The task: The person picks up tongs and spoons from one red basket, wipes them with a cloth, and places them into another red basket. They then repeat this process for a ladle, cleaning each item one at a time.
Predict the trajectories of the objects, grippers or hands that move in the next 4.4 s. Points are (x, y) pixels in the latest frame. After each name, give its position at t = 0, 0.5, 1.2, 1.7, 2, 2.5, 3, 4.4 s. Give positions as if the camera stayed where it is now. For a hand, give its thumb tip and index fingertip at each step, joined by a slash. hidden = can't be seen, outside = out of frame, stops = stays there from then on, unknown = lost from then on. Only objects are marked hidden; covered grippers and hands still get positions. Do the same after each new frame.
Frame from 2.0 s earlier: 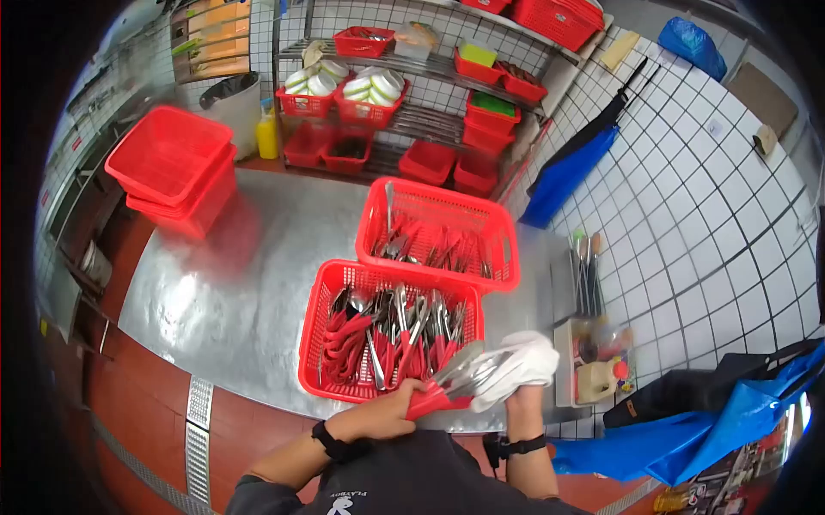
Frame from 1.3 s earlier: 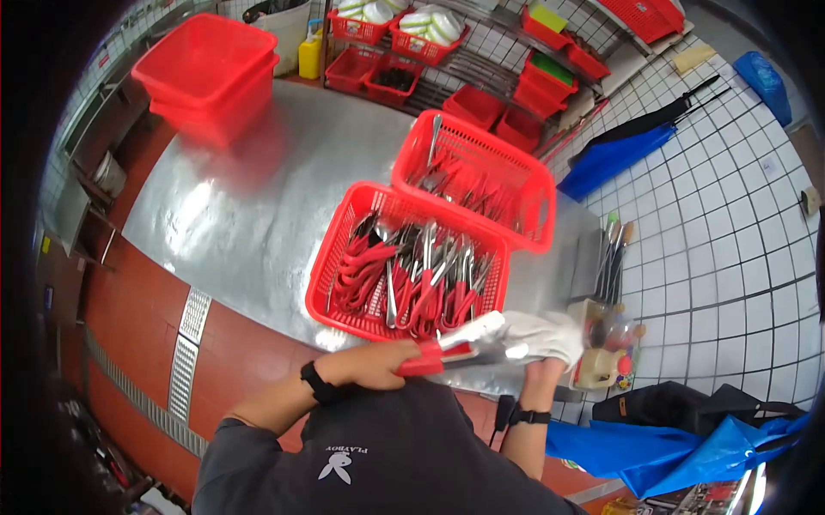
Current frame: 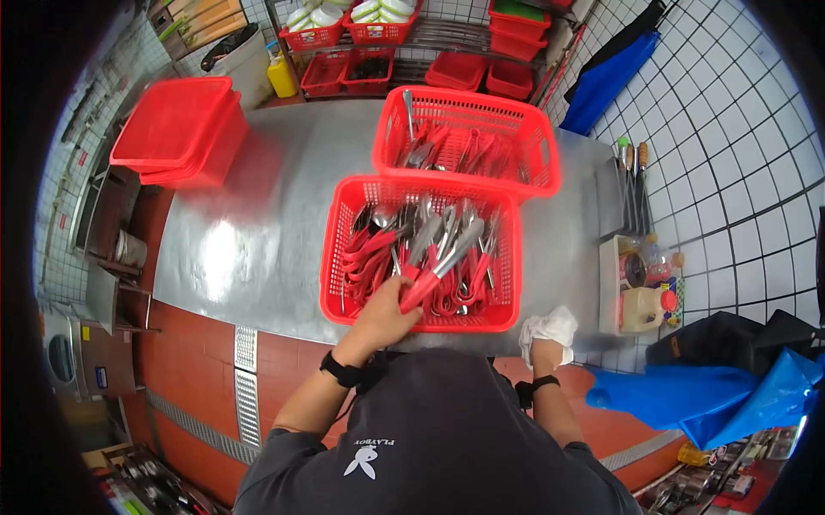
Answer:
white cloth: (549, 330) (550, 331) (552, 329) (555, 327) (555, 322) (566, 282) (529, 332) (528, 333)
red-handled steel tongs: (438, 264) (441, 273) (446, 231) (443, 234) (439, 234) stops
left hand: (419, 310)/(409, 284) (432, 299)/(423, 270) (460, 269)/(459, 243) (458, 272)/(462, 245) (457, 274)/(459, 245) stops
right hand: (544, 322)/(551, 322) (539, 321)/(551, 319) (544, 323)/(551, 321) (543, 320)/(551, 317) (546, 315)/(553, 310) (559, 273)/(565, 265) (516, 343)/(525, 331) (513, 339)/(519, 328)

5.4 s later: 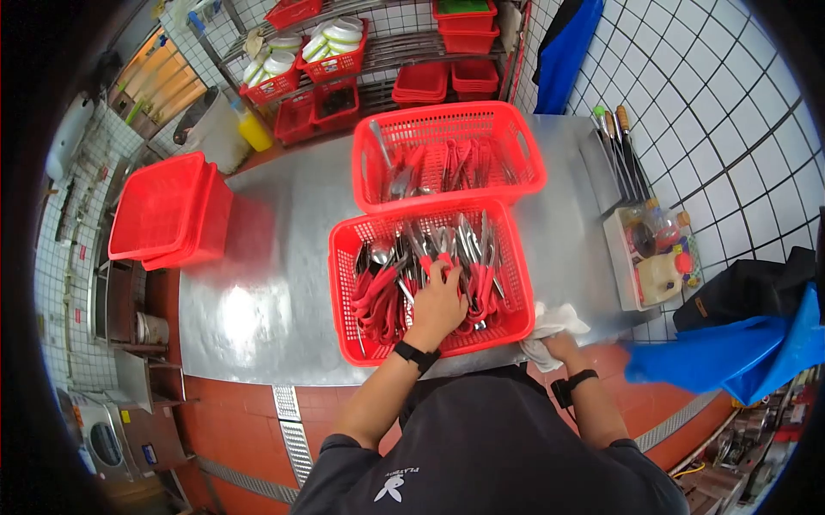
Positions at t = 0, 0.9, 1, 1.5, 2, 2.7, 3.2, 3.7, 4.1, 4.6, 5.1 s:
white cloth: (552, 330) (569, 309) (569, 312) (572, 310) (572, 306) (572, 301) (544, 222) (481, 325) (532, 298) (520, 279) (473, 319)
red-handled steel tongs: hidden hidden hidden hidden hidden (410, 77) (550, 245) (506, 305) (490, 311) (500, 326) (521, 349)
left hand: (464, 297)/(456, 269) (446, 208)/(444, 201) (457, 179)/(459, 173) (479, 149)/(497, 142) (487, 147)/(497, 144) (418, 121)/(400, 117) (527, 295)/(510, 266) (471, 364)/(462, 337) (448, 369)/(444, 341) (452, 389)/(460, 355) (467, 400)/(474, 369)
right hand: (538, 336)/(542, 321) (578, 313)/(590, 294) (577, 317)/(589, 298) (578, 316)/(586, 301) (573, 311)/(587, 297) (583, 302)/(595, 290) (573, 294)/(547, 255) (481, 344)/(478, 312) (574, 269)/(565, 252) (532, 318)/(539, 287) (503, 320)/(504, 308)

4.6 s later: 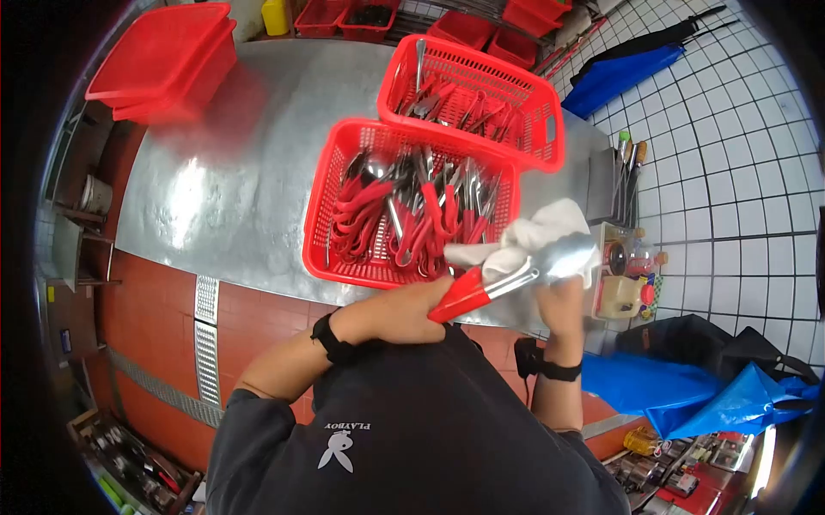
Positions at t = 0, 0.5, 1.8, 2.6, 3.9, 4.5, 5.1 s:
white cloth: (535, 241) (467, 263) (581, 277) (536, 293) stops
red-handled steel tongs: (508, 278) (514, 308) (407, 233) (372, 212) (386, 216) (377, 229) (380, 230)
left hand: (439, 329)/(453, 295) (446, 345)/(456, 315) (378, 306)/(375, 274) (354, 256)/(331, 219) (377, 246)/(361, 220) (361, 254)/(339, 229) (380, 238)/(357, 219)
right hand: (534, 281)/(547, 255) (497, 275)/(501, 263) (599, 277)/(602, 272) (507, 302)/(521, 293) stops

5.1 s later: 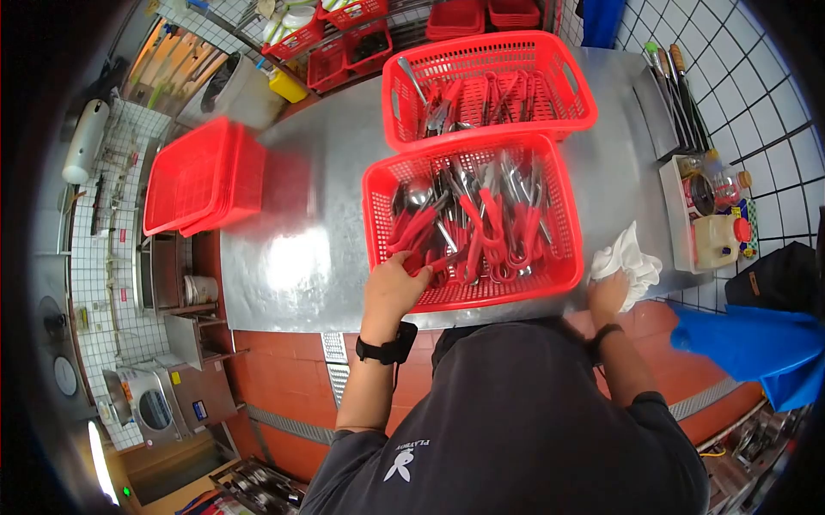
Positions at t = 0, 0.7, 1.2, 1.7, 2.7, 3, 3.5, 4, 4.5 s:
red-handled steel tongs: (433, 257) (444, 270) (442, 267) (455, 267) (465, 266) stops
left hand: (426, 270)/(406, 257) (444, 301)/(437, 290) (430, 301)/(421, 293) (456, 294)/(434, 269) (478, 314)/(460, 275) (473, 319)/(451, 275) (426, 229)/(417, 207) (513, 96)/(513, 90) (517, 85)/(508, 73)
right hand: (595, 280)/(608, 266) (595, 280)/(610, 264) (597, 280)/(610, 266) (596, 278)/(610, 265) (597, 279)/(611, 266) (595, 280)/(610, 267) (593, 282)/(607, 265) (593, 269)/(604, 249) (595, 268)/(608, 252)

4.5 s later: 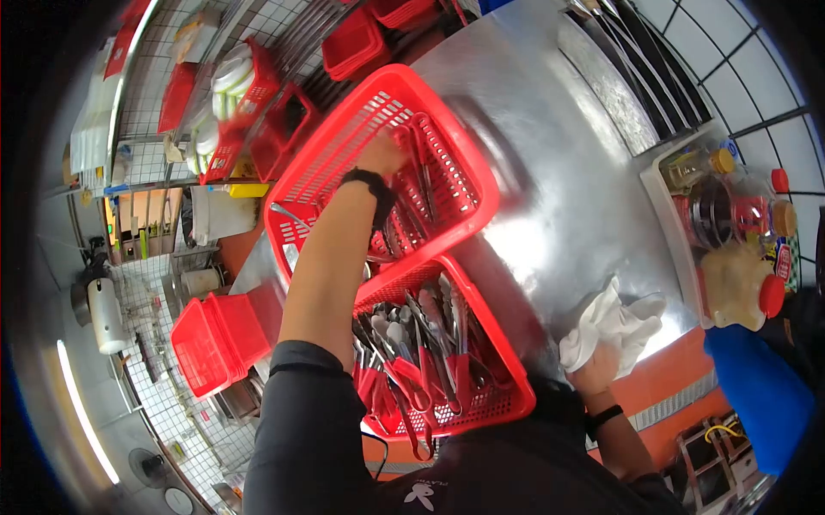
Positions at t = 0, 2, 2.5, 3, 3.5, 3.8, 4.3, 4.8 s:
white cloth: (611, 328) outside (449, 462) (457, 476) (425, 503) (417, 506) (420, 486) (447, 502)
pink-red-handled steel tongs: hidden (400, 481) (428, 475) (428, 489) (431, 495) (431, 493) (432, 488) (398, 467)
left hand: (403, 149)/(388, 132) (414, 501)/(404, 480) (420, 487)/(402, 459) (407, 490)/(400, 471) (417, 502)/(408, 478) (420, 505)/(415, 474) (423, 503)/(418, 472) (401, 492)/(394, 461)
right hand: (570, 351)/(583, 329) (401, 514)/(383, 504) (438, 455)/(430, 444) (437, 469)/(441, 464) (410, 496)/(416, 491) (396, 501)/(403, 485) (405, 480)/(395, 461) (427, 492)/(422, 478)

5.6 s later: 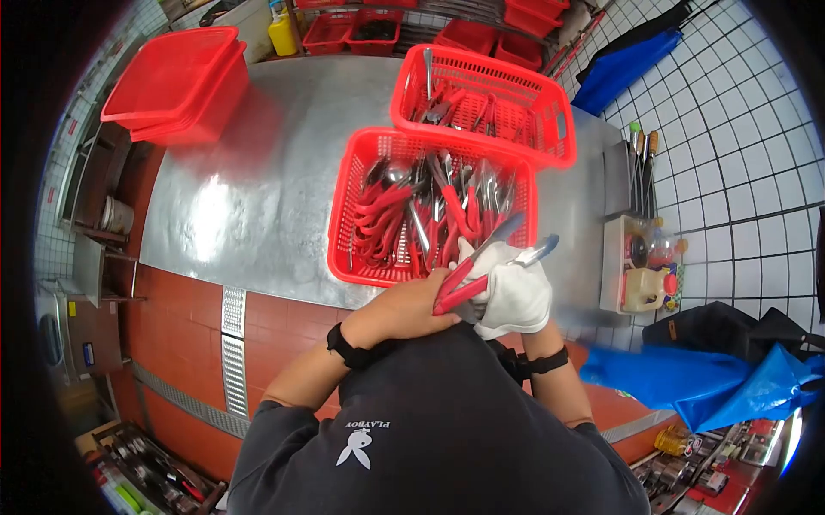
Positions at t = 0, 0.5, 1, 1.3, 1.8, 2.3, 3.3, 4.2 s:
white cloth: (511, 291) (553, 266) (517, 264) (546, 258) (530, 289) (595, 279) (538, 287) (539, 287)
pink-red-handled steel tongs: (490, 267) (476, 270) (505, 278) (496, 284) (487, 267) (405, 245) (387, 187) (386, 187)
left hand: (456, 316)/(447, 272) (429, 315)/(433, 275) (448, 325)/(460, 280) (436, 327)/(450, 286) (440, 316)/(442, 276) (372, 313)/(371, 277) (381, 204)/(358, 184) (375, 202)/(359, 194)
right hand: (473, 298)/(477, 282) (525, 263)/(531, 244) (487, 255)/(488, 242) (520, 251)/(529, 248) (504, 268)/(505, 257) (578, 274)/(607, 246) (521, 275)/(529, 268) (525, 274)/(531, 270)

